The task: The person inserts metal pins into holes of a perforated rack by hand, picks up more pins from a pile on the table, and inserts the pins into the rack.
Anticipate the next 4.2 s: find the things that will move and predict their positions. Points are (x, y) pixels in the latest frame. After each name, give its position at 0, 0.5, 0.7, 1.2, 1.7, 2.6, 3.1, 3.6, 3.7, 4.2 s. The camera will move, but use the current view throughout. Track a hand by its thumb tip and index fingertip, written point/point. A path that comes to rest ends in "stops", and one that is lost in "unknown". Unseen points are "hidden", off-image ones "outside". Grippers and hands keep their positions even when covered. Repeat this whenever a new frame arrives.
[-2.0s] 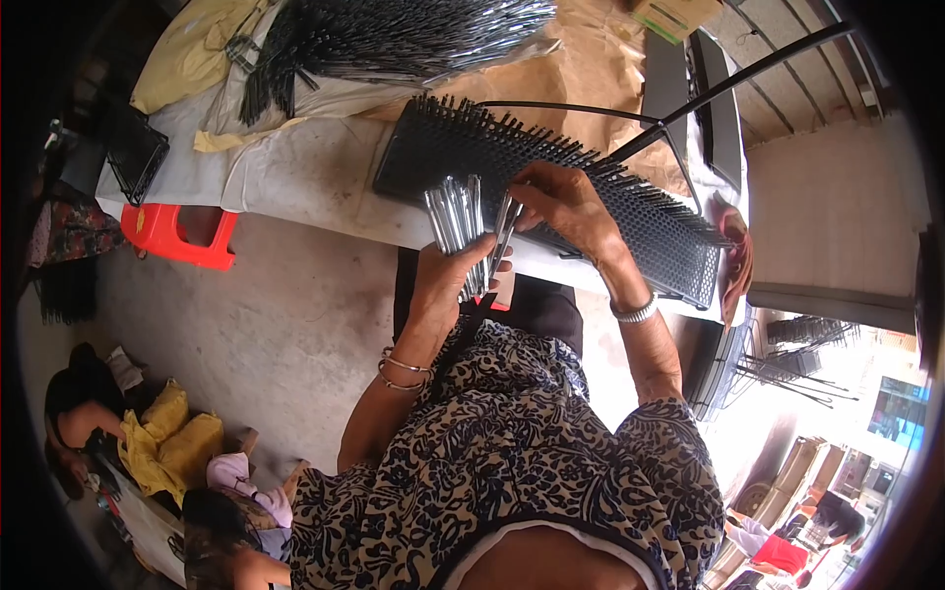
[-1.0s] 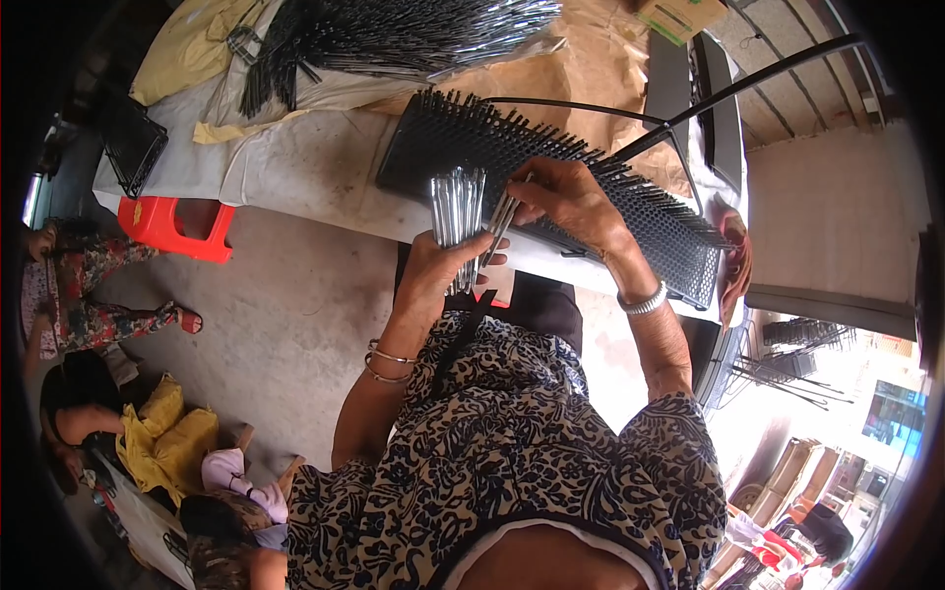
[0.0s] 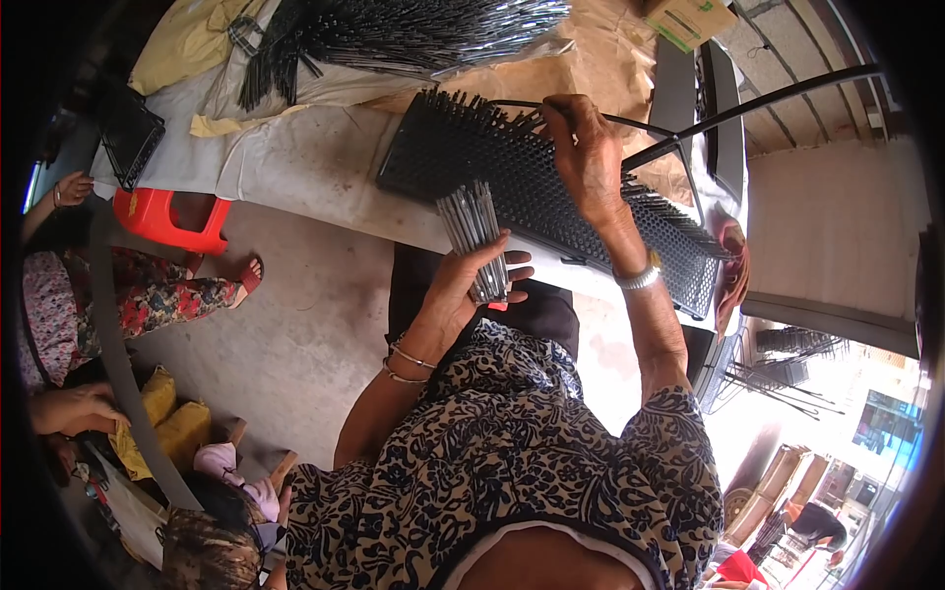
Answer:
right hand: (550, 117)/(553, 105) (546, 126)/(547, 113) (540, 132)/(541, 117) (537, 157)/(533, 143) (548, 138)/(547, 124) (550, 150)/(547, 133) (553, 150)/(550, 134) (552, 134)/(547, 121) (553, 132)/(546, 121) (538, 120)/(541, 112)

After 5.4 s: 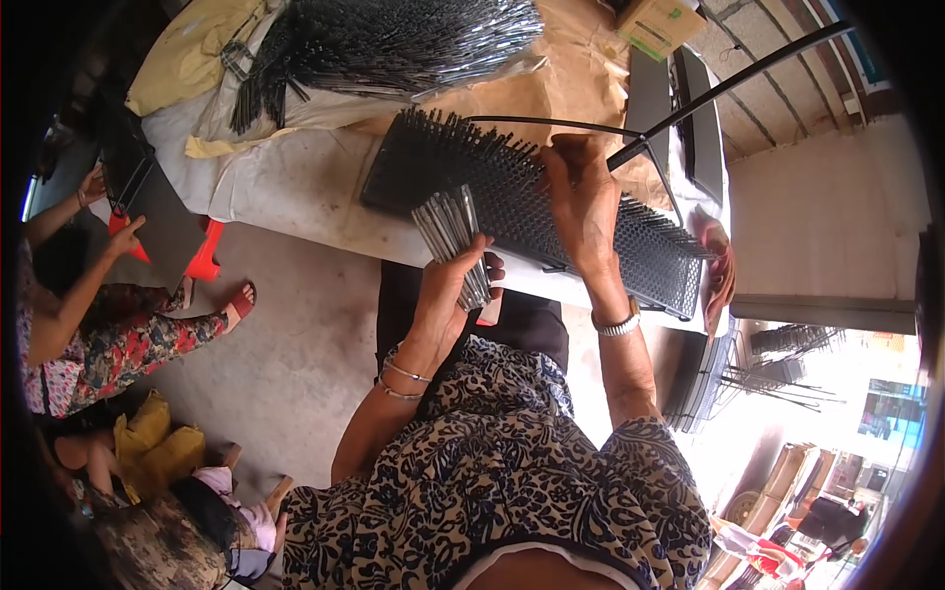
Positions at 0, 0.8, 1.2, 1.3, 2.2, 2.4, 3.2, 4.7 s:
few metal pins: hidden hidden hidden hidden hidden (489, 216) (521, 216) hidden
right hand: (546, 154)/(554, 147) (516, 146)/(518, 131) (498, 212)/(499, 208) (499, 212)/(500, 210) (532, 222)/(529, 209) (485, 296)/(487, 270) (556, 190)/(553, 187) (533, 161)/(538, 139)

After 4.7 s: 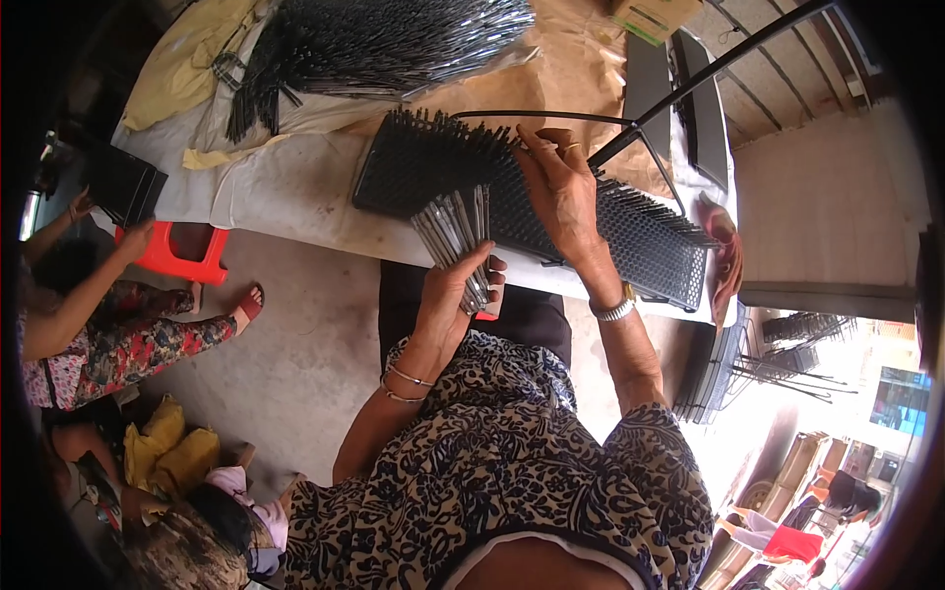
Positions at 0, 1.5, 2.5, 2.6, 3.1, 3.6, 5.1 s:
bundle of metal pins: (458, 242) (465, 245) (458, 237) (465, 233) (475, 246) (483, 256) (487, 253)
few metal pins: hidden hidden hidden hidden (517, 231) (522, 245) (549, 152)
left hand: (484, 244)/(489, 249) (498, 250)/(499, 250) (483, 229)/(495, 235) (482, 228)/(499, 233) (508, 259)/(510, 259) (510, 271)/(512, 274) (509, 253)/(522, 253)
right hand: (519, 155)/(523, 132) (513, 188)/(524, 172) (543, 213)/(542, 194) (510, 261)/(507, 236) (536, 217)/(531, 218) (538, 211)/(531, 213) (580, 141)/(581, 137)

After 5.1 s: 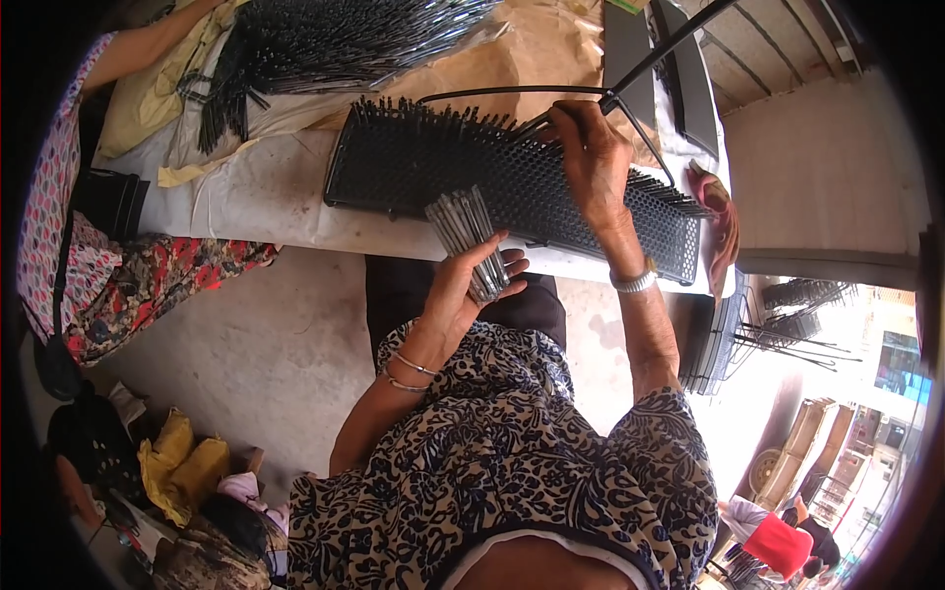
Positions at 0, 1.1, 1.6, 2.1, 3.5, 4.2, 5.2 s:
bundle of metal pins: (470, 239) (464, 235) (465, 233) (446, 230) (473, 237) (467, 237) (477, 240)
few metal pins: hidden hidden (491, 204) (517, 197) hidden hidden hidden
few metal pins: hidden hidden hidden hidden (513, 230) (512, 242) (550, 139)
left hand: (492, 237)/(507, 236) (493, 237)/(501, 239) (493, 236)/(502, 232) (477, 224)/(488, 227) (503, 253)/(505, 253) (500, 253)/(505, 249) (501, 241)/(516, 241)
right hand: (558, 116)/(559, 112) (518, 125)/(518, 108) (501, 181)/(501, 167) (543, 172)/(533, 168) (525, 202)/(514, 205) (527, 199)/(520, 199) (578, 129)/(581, 123)

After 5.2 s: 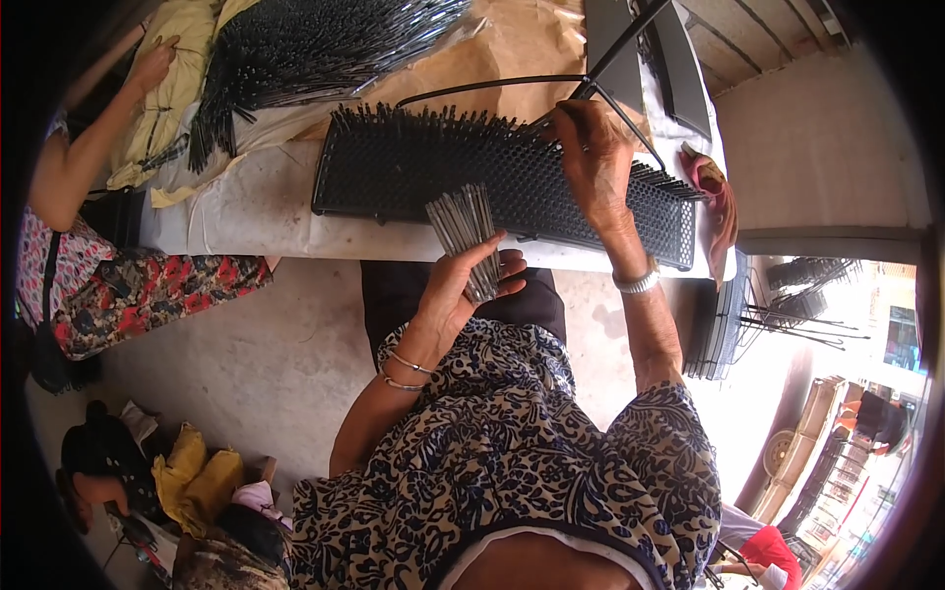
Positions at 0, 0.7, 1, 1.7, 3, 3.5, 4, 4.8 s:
bundle of metal pins: (467, 237) (468, 237) (469, 235) (486, 232) (479, 234) (469, 237) (467, 238) (477, 235)
few metal pins: hidden hidden hidden (523, 216) (518, 246) (554, 138) hidden hidden
left hand: (491, 237)/(506, 236) (490, 237)/(500, 236) (495, 236)/(505, 237) (519, 238)/(523, 241) (505, 235)/(511, 235) (492, 233)/(503, 236) (492, 235)/(502, 236) (511, 234)/(515, 238)
right hand: (559, 118)/(562, 112) (528, 130)/(532, 115) (535, 130)/(542, 111) (531, 187)/(530, 186) (539, 195)/(537, 191) (580, 133)/(580, 127) (572, 132)/(572, 122) (513, 182)/(514, 169)

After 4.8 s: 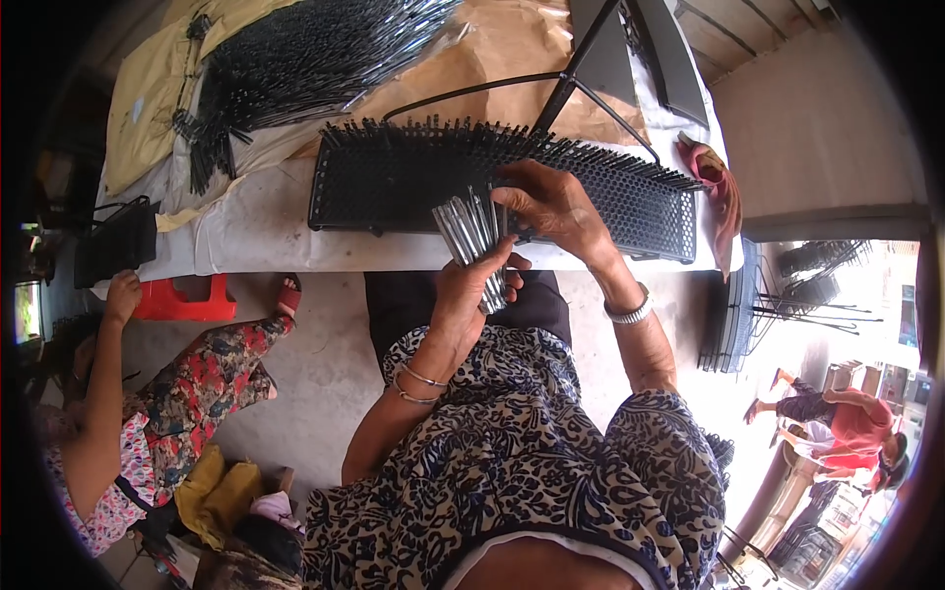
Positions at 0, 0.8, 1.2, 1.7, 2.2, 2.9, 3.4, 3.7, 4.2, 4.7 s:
bundle of metal pins: (472, 243) (480, 239) (482, 239) (470, 238) (475, 245) (492, 248) (492, 246) (493, 243) (502, 244) (489, 240)
few metal pins: hidden (519, 223) (526, 236) (519, 231) (583, 173) (560, 147) hidden hidden hidden hidden
left hand: (506, 240)/(511, 243) (510, 234)/(520, 237) (513, 234)/(525, 234) (507, 234)/(514, 238) (498, 235)/(513, 239) (512, 245)/(526, 244) (513, 243)/(524, 246) (517, 239)/(526, 242) (528, 242)/(534, 246) (514, 241)/(524, 242)
right hand: (503, 189)/(505, 175) (524, 188)/(521, 188) (541, 191)/(535, 189) (541, 194)/(535, 193) (599, 162)/(599, 156) (584, 137)/(588, 133) (561, 136)/(561, 127) (553, 136)/(556, 117) (541, 189)/(541, 182) (595, 134)/(610, 132)

